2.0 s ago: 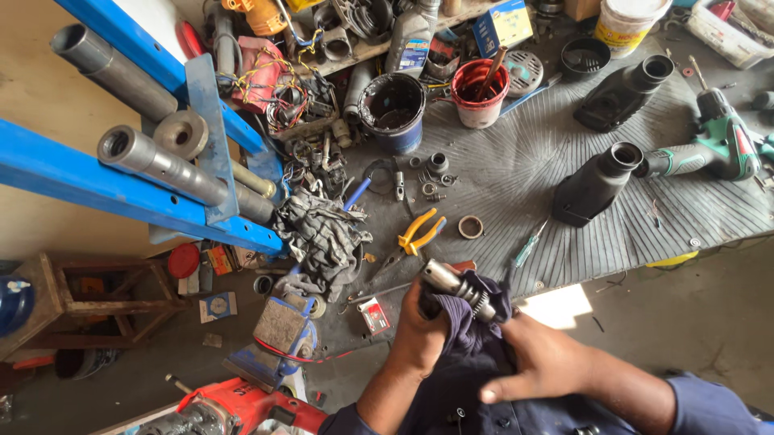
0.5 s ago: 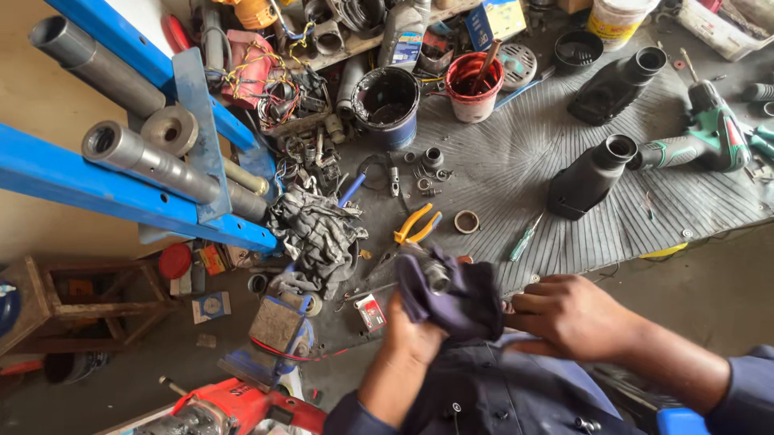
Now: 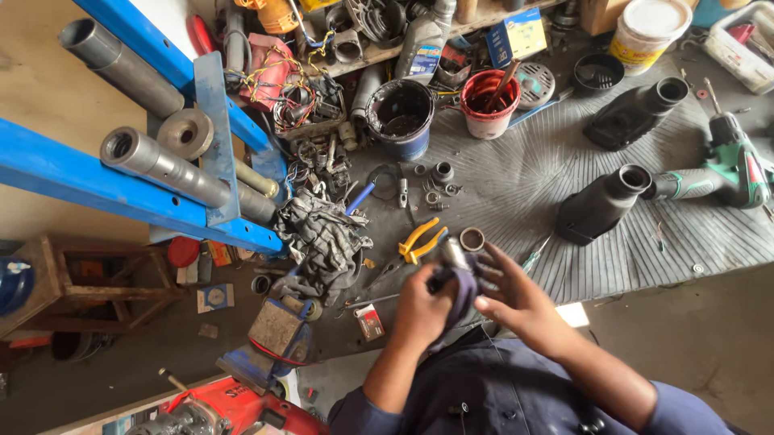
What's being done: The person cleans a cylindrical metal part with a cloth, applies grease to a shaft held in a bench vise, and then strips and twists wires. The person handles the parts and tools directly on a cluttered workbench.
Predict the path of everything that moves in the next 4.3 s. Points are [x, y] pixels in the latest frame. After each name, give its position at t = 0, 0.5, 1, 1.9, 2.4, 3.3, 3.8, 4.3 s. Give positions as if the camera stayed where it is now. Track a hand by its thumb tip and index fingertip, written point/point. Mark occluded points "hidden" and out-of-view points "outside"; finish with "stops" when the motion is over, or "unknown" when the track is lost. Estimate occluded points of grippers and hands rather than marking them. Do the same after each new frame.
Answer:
purple cloth rag: [460, 296] [425, 269] [375, 260] stops
cylindrical metal part with gear: [455, 257] [510, 244] [492, 218] stops
red and white grease tub: [490, 104] [490, 104] [490, 104] [485, 152] [395, 337] [362, 347] [382, 346] [388, 341]
brown grease applicator stick: [503, 82] [503, 82] [503, 82] [500, 130] [398, 392] [332, 423] [382, 332] [389, 324]
left hand: [458, 279]/[454, 264] [386, 245]/[378, 230] [408, 280]/[400, 260] [419, 359]/[407, 337] [418, 433]/[388, 356] outside/[376, 419] outside/[146, 409] outside/[156, 425]
right hand: [485, 296]/[486, 244] [488, 257]/[505, 218] [466, 150]/[536, 94] [452, 180]/[516, 119] [396, 338]/[410, 303] [360, 387]/[364, 329] [375, 395]/[384, 324] [380, 391]/[391, 319]

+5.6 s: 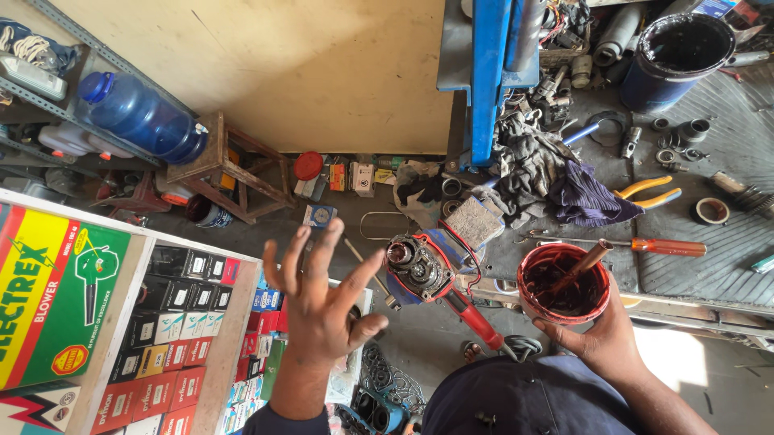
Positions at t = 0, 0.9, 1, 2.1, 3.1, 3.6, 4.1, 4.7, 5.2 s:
red and white grease tub: [564, 284] [563, 289] [565, 291] [595, 303] [653, 252] [657, 249] [673, 297] [704, 305] [695, 294]
brown grease applicator stick: [580, 267] [582, 269] [582, 271] [602, 285] [637, 292] [656, 246] [643, 268] [681, 268] [671, 262]
left hand: [392, 319]/[384, 252] [403, 301]/[393, 245] [395, 303]/[389, 249] [533, 305]/[582, 273] [664, 332]/[635, 254] [658, 272]/[668, 282] [729, 420]/[656, 283] [623, 310]/[691, 335] [655, 385]/[648, 284]
right hand: [540, 327]/[572, 266] [539, 332]/[570, 265] [541, 334]/[574, 266] [594, 344]/[610, 258] [640, 259]/[691, 222] [643, 292]/[671, 216] [693, 347]/[661, 257] [718, 364]/[685, 260] [698, 349]/[685, 251]

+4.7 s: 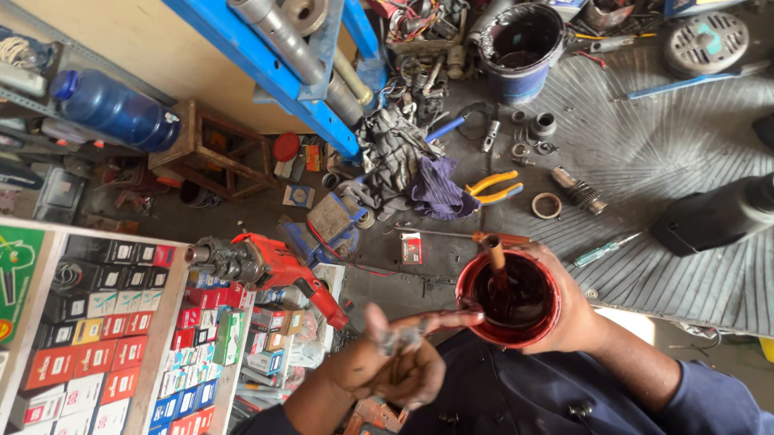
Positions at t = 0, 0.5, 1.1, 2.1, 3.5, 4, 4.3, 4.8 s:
purple cloth rag: [440, 191] [440, 191] [440, 191] [495, 238] [370, 399] [379, 329] [412, 316] [393, 260]
red and white grease tub: [508, 297] [509, 287] [625, 141] [629, 130] stops
brown grease applicator stick: [497, 262] [495, 256] [643, 108] hidden hidden hidden hidden [652, 111]
left hand: [376, 304]/[475, 324] [452, 367]/[461, 276] [421, 271]/[439, 234] [495, 302]/[494, 261] [342, 391]/[364, 400] [395, 361]/[389, 345] [403, 356]/[407, 340] [398, 302]/[426, 281]
right hand: [511, 350]/[503, 254] [507, 336]/[508, 246] [574, 176]/[653, 118] [525, 206]/[482, 204] [367, 418]/[358, 389] [359, 338]/[370, 298] [420, 276]/[410, 286] [448, 242]/[399, 246]

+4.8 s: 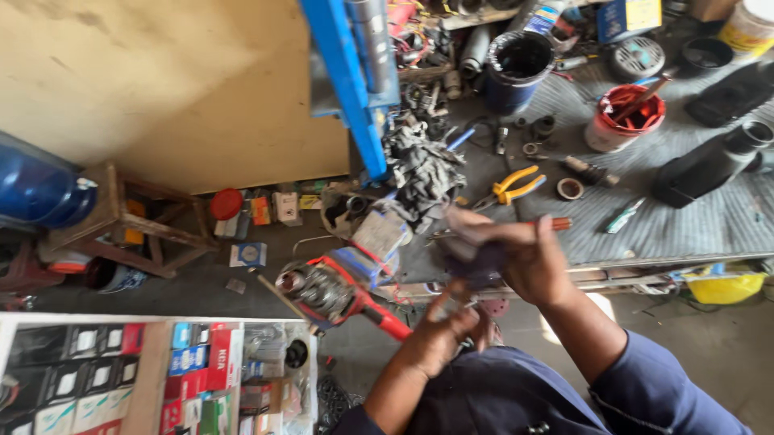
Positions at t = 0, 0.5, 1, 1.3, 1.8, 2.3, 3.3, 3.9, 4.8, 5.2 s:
purple cloth rag: [474, 257] [411, 203] stops
cylindrical metal part with gear: [590, 172] [583, 174] [589, 167] [471, 272] [210, 292] [260, 284] hidden [279, 282] [282, 276] [282, 276]
left hand: [466, 309]/[480, 284] [468, 251]/[461, 218] [515, 266]/[506, 230] [481, 296]/[446, 246] [266, 292]/[231, 238] [291, 276]/[286, 229] [286, 274]/[285, 274] [291, 295]/[308, 223] [365, 329]/[307, 293] [357, 335]/[313, 307]
right hand: [539, 221]/[479, 241] [576, 191]/[593, 166] [569, 192]/[582, 178] [478, 285]/[474, 237] [413, 299]/[417, 263] [435, 335]/[442, 305] [428, 336]/[428, 314] [402, 319]/[412, 305] [372, 332]/[370, 334] [362, 343]/[358, 343]

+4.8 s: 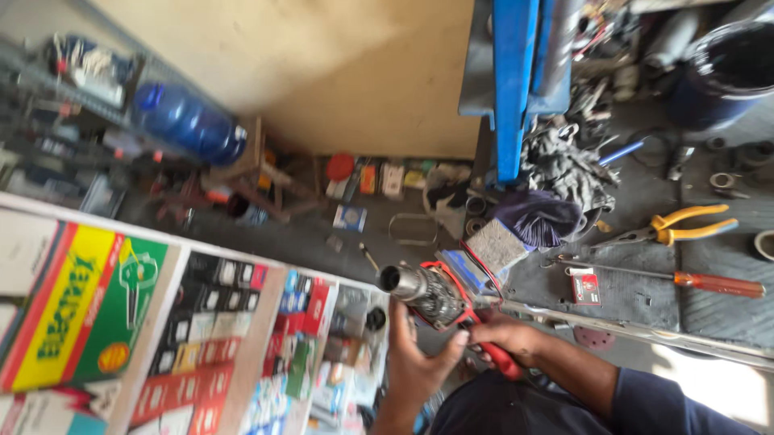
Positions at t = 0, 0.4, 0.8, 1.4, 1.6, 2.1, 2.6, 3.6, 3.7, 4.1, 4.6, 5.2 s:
coiled grey power cord: hidden hidden hidden hidden hidden hidden hidden [536, 363] [538, 369] [549, 374] [544, 384] [542, 373]
left hand: [459, 334]/[408, 282] [450, 338]/[413, 298] [431, 326]/[331, 312] [429, 335]/[315, 340] [430, 337]/[314, 342] [437, 328]/[319, 337] [444, 327]/[315, 336] [414, 331]/[277, 297] [425, 328]/[284, 288] [406, 352]/[319, 289] [472, 370]/[461, 333] outside/[519, 417]
right hand: [461, 333]/[457, 333] [450, 342]/[445, 339] [444, 345]/[439, 342] [475, 374]/[463, 333] [496, 357]/[464, 315] [473, 338]/[443, 315] [487, 328]/[439, 312] [536, 371]/[521, 350] [538, 367]/[526, 348] [551, 365]/[558, 339] [547, 396]/[563, 373] [555, 222]/[553, 202]

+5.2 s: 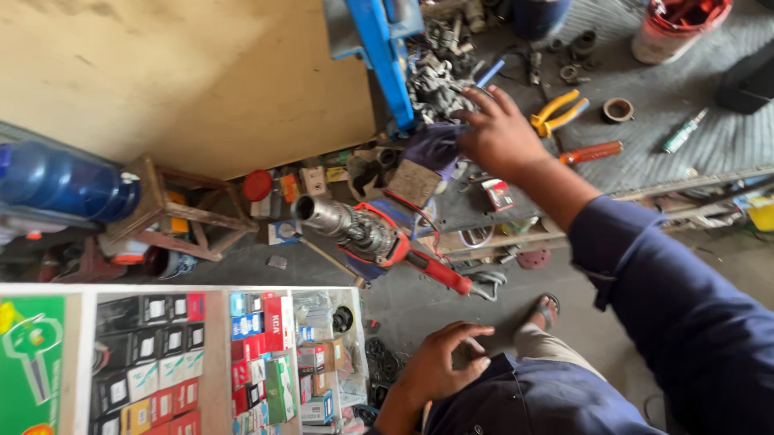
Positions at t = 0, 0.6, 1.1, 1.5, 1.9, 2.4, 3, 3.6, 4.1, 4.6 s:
purple cloth rag: [435, 147] [614, 184] [701, 202] [625, 214] [549, 223] [546, 243] [579, 198] [555, 222] [587, 236] [589, 250]
left hand: [483, 363]/[489, 334] [600, 240]/[572, 217] [711, 256]/[681, 212] [631, 199]/[528, 183] [589, 229]/[522, 195] [520, 268]/[529, 201] [511, 257]/[505, 242] [532, 265]/[518, 229] [502, 280]/[492, 250] [613, 273]/[580, 241]
right hand: [460, 150]/[451, 131] [664, 140]/[677, 114] outside/[717, 174] [655, 140]/[614, 175] [709, 230]/[556, 183] [652, 213]/[550, 186] [651, 183]/[657, 170] [611, 202]/[585, 167] [635, 182]/[593, 205] [587, 210]/[553, 231]

